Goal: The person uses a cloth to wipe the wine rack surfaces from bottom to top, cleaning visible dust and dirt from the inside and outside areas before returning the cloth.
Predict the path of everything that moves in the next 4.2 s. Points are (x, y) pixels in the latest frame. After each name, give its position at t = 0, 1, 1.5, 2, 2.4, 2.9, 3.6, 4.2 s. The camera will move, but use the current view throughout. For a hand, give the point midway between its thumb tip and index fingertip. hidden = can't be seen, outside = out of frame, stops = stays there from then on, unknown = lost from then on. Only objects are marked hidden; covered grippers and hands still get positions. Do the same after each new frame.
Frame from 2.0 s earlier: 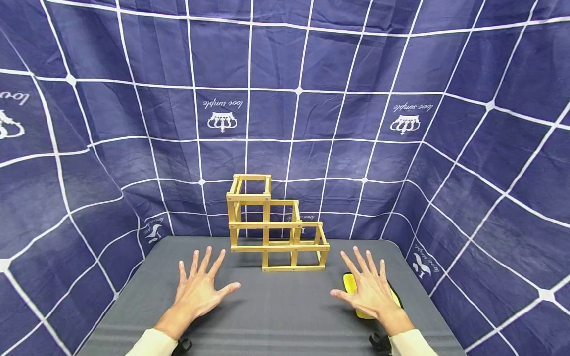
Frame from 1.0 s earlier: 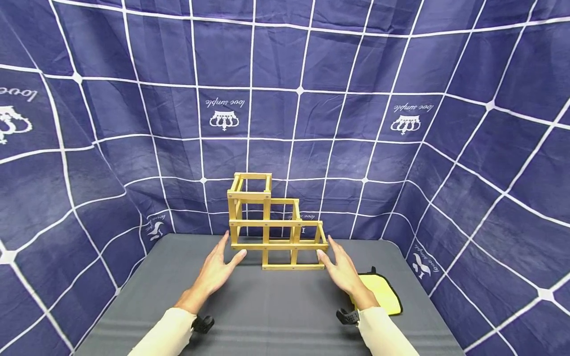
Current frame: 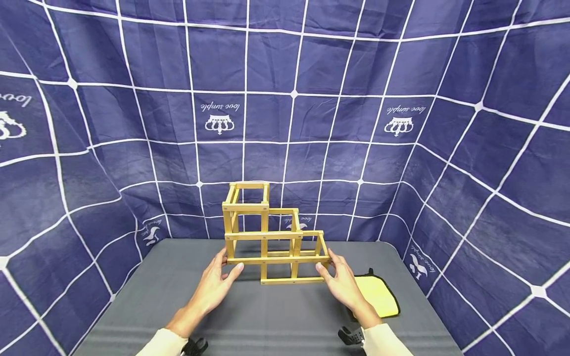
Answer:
wooden stepped wine rack: (269, 236) (273, 252) stops
yellow cloth with black trim: (374, 295) (374, 295) (374, 295) (362, 295) (360, 296) (355, 299) (288, 307) (269, 309)
left hand: (227, 258) (227, 277) (220, 257) (224, 253) stops
right hand: (322, 259) (332, 279) (356, 282) (358, 308) (360, 307) (356, 297) (282, 310) (263, 314)

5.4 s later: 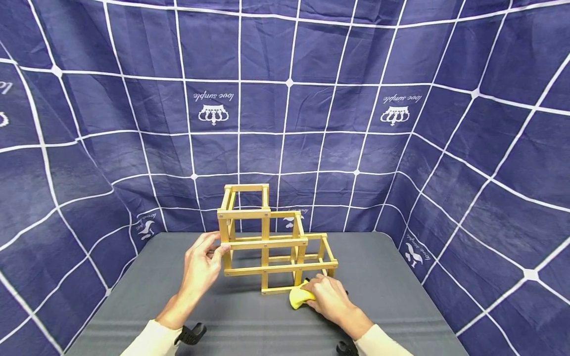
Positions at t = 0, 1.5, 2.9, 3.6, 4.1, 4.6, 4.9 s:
yellow cloth with black trim: (304, 296) (274, 296) (321, 291) (309, 291) (307, 293) (330, 289) (360, 269)
right hand: (302, 302) (272, 298) (317, 284) (300, 283) (299, 282) (324, 281) (362, 265)

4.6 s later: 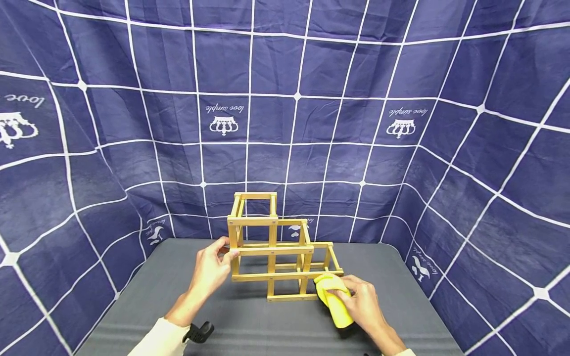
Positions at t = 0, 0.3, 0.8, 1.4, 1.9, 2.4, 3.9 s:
yellow cloth with black trim: (334, 299) (365, 279) (343, 287) (341, 292) (340, 293) (353, 280) (309, 281)
right hand: (328, 291) (367, 275) (340, 290) (333, 291) (331, 293) (351, 278) (301, 284)

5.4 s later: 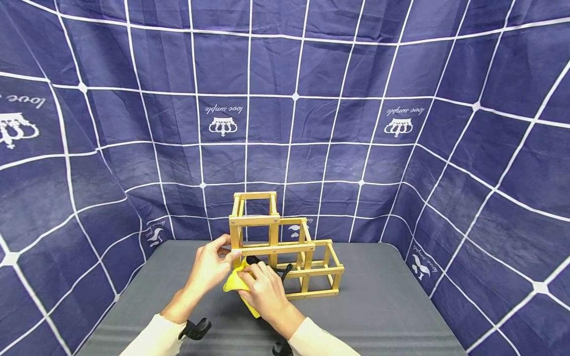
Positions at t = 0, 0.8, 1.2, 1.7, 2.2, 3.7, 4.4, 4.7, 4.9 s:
yellow cloth with black trim: (244, 284) (289, 277) (338, 271) (336, 261) (319, 264) (315, 262) (287, 277) (274, 273) (275, 275)
right hand: (233, 285) (283, 285) (331, 278) (336, 255) (312, 258) (312, 257) (285, 270) (270, 266) (270, 269)

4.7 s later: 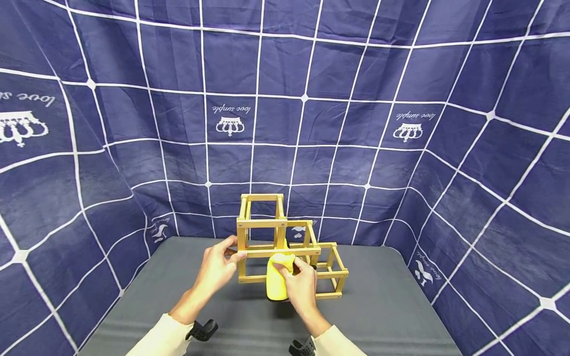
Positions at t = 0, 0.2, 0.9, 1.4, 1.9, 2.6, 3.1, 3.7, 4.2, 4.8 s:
yellow cloth with black trim: (279, 276) (280, 277) (284, 279) (257, 289) (241, 279) (249, 281) (273, 268) (252, 254) (282, 253) (296, 249)
left hand: (241, 253) (241, 253) (240, 249) (240, 222) stops
right hand: (275, 268) (274, 271) (281, 269) (255, 275) (237, 272) (242, 273) (266, 262) (246, 257) (280, 257) (290, 255)

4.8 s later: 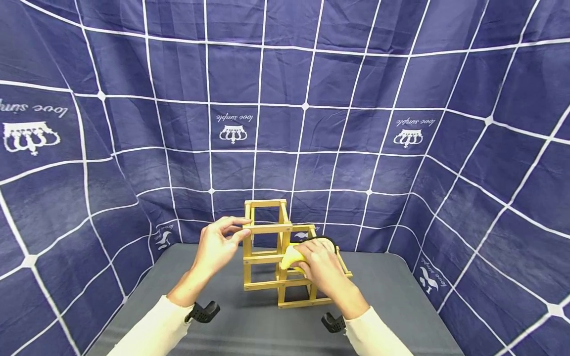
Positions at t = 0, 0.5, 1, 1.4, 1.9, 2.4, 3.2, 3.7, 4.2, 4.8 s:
yellow cloth with black trim: (298, 254) (320, 250) (291, 245) (292, 253) (288, 260) (252, 258) (251, 261) (275, 264) (285, 216) (265, 229)
right hand: (292, 260) (318, 246) (284, 236) (283, 249) (284, 252) (249, 246) (245, 251) (277, 251) (282, 218) (251, 233)

